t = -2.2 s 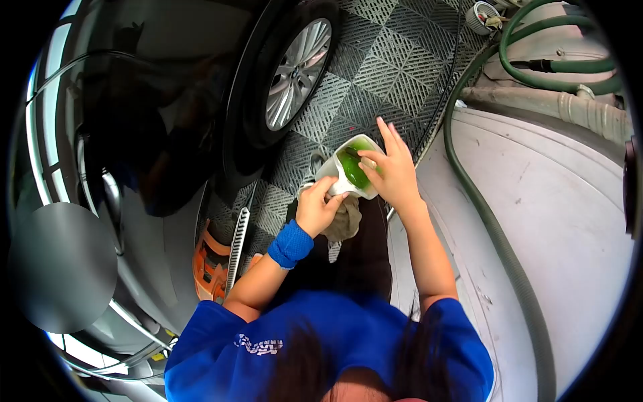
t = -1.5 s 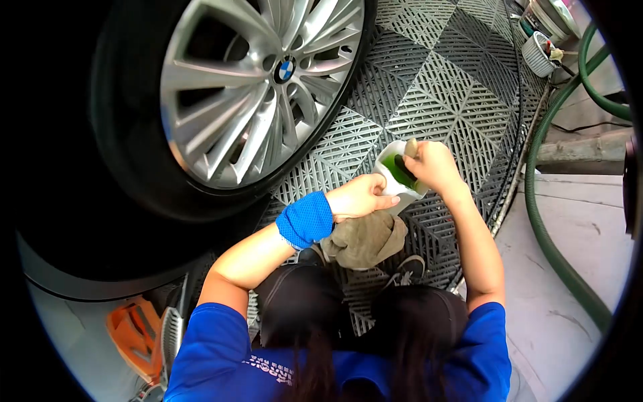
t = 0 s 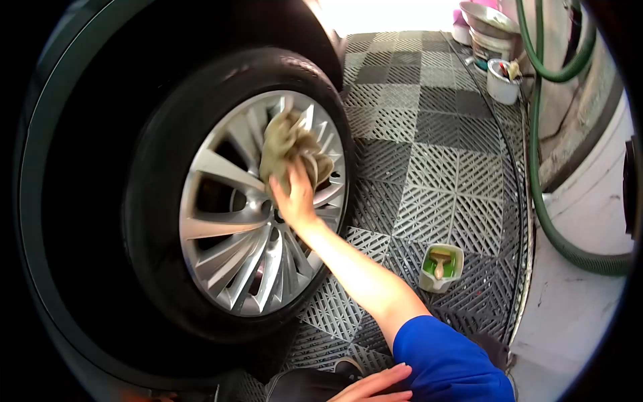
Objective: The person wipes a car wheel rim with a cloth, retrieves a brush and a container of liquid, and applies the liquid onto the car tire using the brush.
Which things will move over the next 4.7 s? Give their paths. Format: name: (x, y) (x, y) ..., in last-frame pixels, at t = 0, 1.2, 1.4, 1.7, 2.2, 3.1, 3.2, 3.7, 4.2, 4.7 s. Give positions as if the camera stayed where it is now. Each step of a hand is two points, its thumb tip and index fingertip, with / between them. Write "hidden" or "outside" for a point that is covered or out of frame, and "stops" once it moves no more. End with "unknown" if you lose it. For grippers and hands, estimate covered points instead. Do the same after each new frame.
beige cloth with white trim: (291, 153) (211, 164) (217, 170) (251, 192) (231, 202) (227, 273) (257, 266) (318, 135) (324, 153) (334, 168)
left hand: outside/(410, 379) (412, 381)/(424, 362) outside/(471, 400) outside/(472, 384) outside/(450, 386) outside/(443, 374) outside/(448, 384) (414, 398)/(432, 366) (407, 370)/(423, 345) (413, 379)/(424, 355)
right hand: (270, 177)/(281, 154) (188, 208)/(201, 157) (217, 193)/(231, 152) (253, 206)/(242, 189) (217, 199)/(223, 201) (224, 283)/(219, 258) (249, 271)/(249, 248) (302, 143)/(319, 125) (318, 157)/(319, 153) (308, 168)/(312, 160)

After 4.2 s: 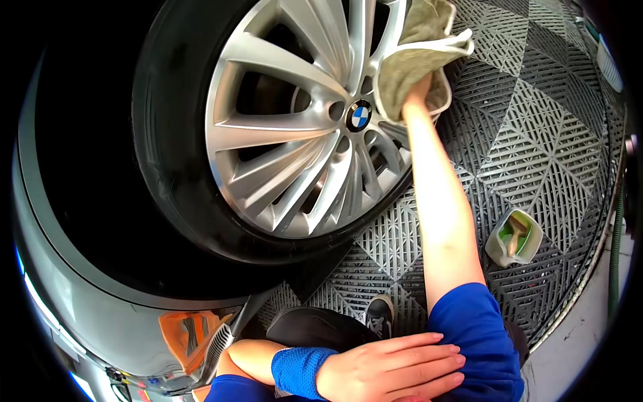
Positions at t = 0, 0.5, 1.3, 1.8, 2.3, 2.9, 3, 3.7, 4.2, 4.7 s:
beige cloth with white trim: (417, 60) (427, 79) (299, 203) (339, 173) (414, 118) (427, 127) (405, 142) (408, 120) (383, 138) (377, 167)
left hand: (429, 392)/(462, 373) outside/(455, 387) outside/(445, 397) outside (422, 401)/(450, 388) (419, 393)/(439, 380) (425, 396)/(443, 384) (415, 399)/(448, 376) outside/(432, 386) outside
right hand: (409, 63)/(410, 59) (396, 73)/(402, 65) (272, 201)/(267, 191) (335, 148)/(336, 137) (354, 117)/(360, 114) (405, 118)/(409, 122) (379, 135)/(398, 123) (384, 107)/(393, 95) (344, 128)/(362, 105) (332, 153)/(344, 136)

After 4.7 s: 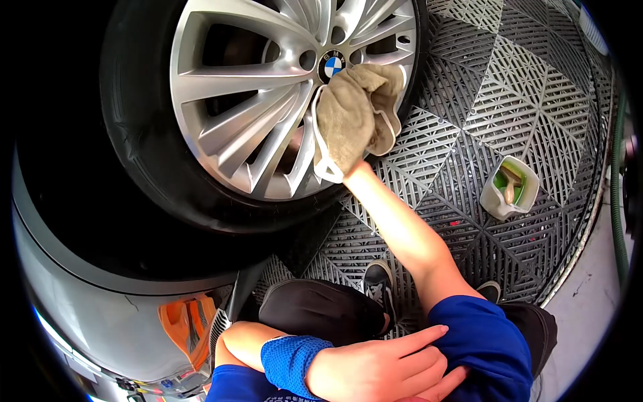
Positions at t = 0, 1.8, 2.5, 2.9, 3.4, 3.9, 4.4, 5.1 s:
beige cloth with white trim: (356, 116) (359, 172) (371, 127) (352, 183) (340, 155) (309, 179) (331, 161) (345, 187)
left hand: (438, 382)/(462, 369) (439, 387)/(454, 372) (440, 392)/(461, 376) (443, 389)/(458, 373) (435, 393)/(458, 373) (439, 388)/(452, 369) (433, 388)/(448, 371) outside/(454, 389)
right hand: (307, 106)/(318, 86) (341, 163)/(344, 148) (338, 132)/(325, 130) (350, 174)/(342, 165) (331, 154)/(314, 142) (271, 197)/(278, 191) (315, 164)/(309, 152) (338, 188)/(321, 176)

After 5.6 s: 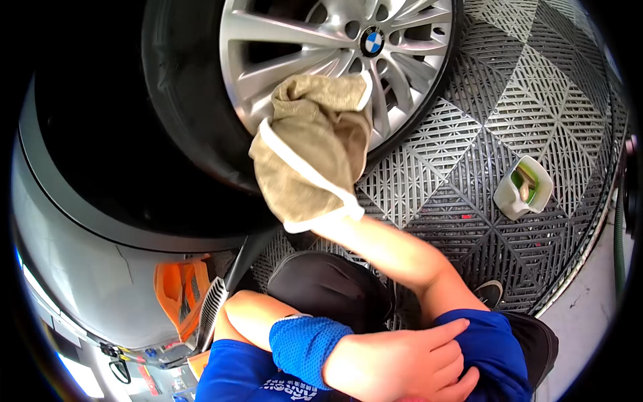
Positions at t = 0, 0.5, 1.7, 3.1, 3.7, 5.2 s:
beige cloth with white trim: (311, 149) (392, 87) (360, 85) (460, 235) (403, 255) (403, 259)
paintbrush with wooden handle: (525, 183) (525, 183) (525, 183) (525, 183) (534, 168) (538, 168)
left hand: (445, 386)/(476, 364) (450, 366)/(474, 349) (440, 374)/(473, 354) (413, 233)/(443, 223) (420, 329)/(428, 312) (420, 330)/(427, 315)
right hand: (319, 127)/(279, 119) (395, 76)/(399, 65) (354, 83)/(346, 73) (558, 181)/(550, 154) (538, 174)/(533, 166) (533, 168)/(539, 159)

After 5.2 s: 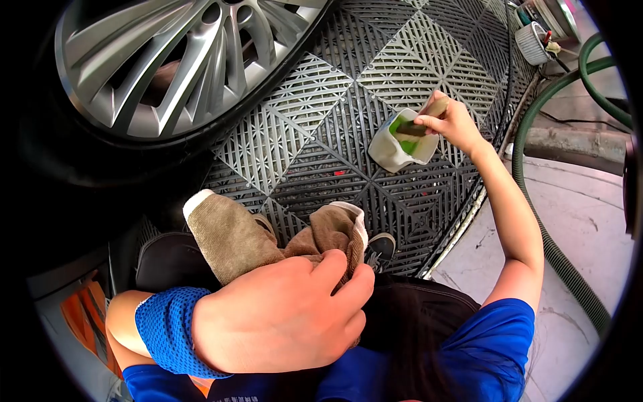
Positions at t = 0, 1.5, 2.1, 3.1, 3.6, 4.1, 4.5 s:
beige cloth with white trim: (276, 241) (269, 244) (271, 243) (279, 255) (272, 255) (273, 213) (265, 212)
paintbrush with wooden handle: (423, 121) (429, 120) (435, 116) hidden hidden hidden outside
left hand: (327, 321)/(328, 303) (318, 325)/(321, 309) (312, 329)/(319, 312) (330, 331)/(348, 310) (342, 351)/(358, 315) (339, 322)/(361, 277) (348, 314)/(377, 267)
right hand: (418, 121)/(424, 113) (426, 109)/(428, 108) (438, 97)/(437, 100) unknown

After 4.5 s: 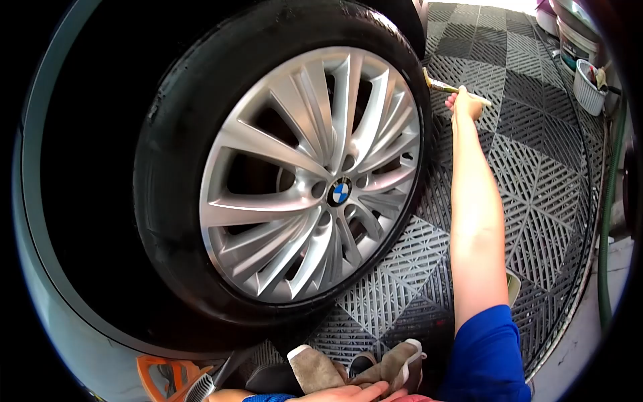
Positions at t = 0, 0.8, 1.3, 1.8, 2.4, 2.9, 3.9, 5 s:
beige cloth with white trim: (352, 372) (333, 401) outside outside outside outside outside outside
paintbrush with wooden handle: (452, 89) (436, 202) (407, 250) (340, 310) (312, 334) (178, 332) outside (212, 353)
right hand: (460, 84)/(455, 91) (443, 196)/(443, 203) (417, 241)/(413, 248) (353, 310)/(348, 312) (320, 344)/(314, 340) (174, 335)/(172, 330) outside (226, 363)/(217, 361)

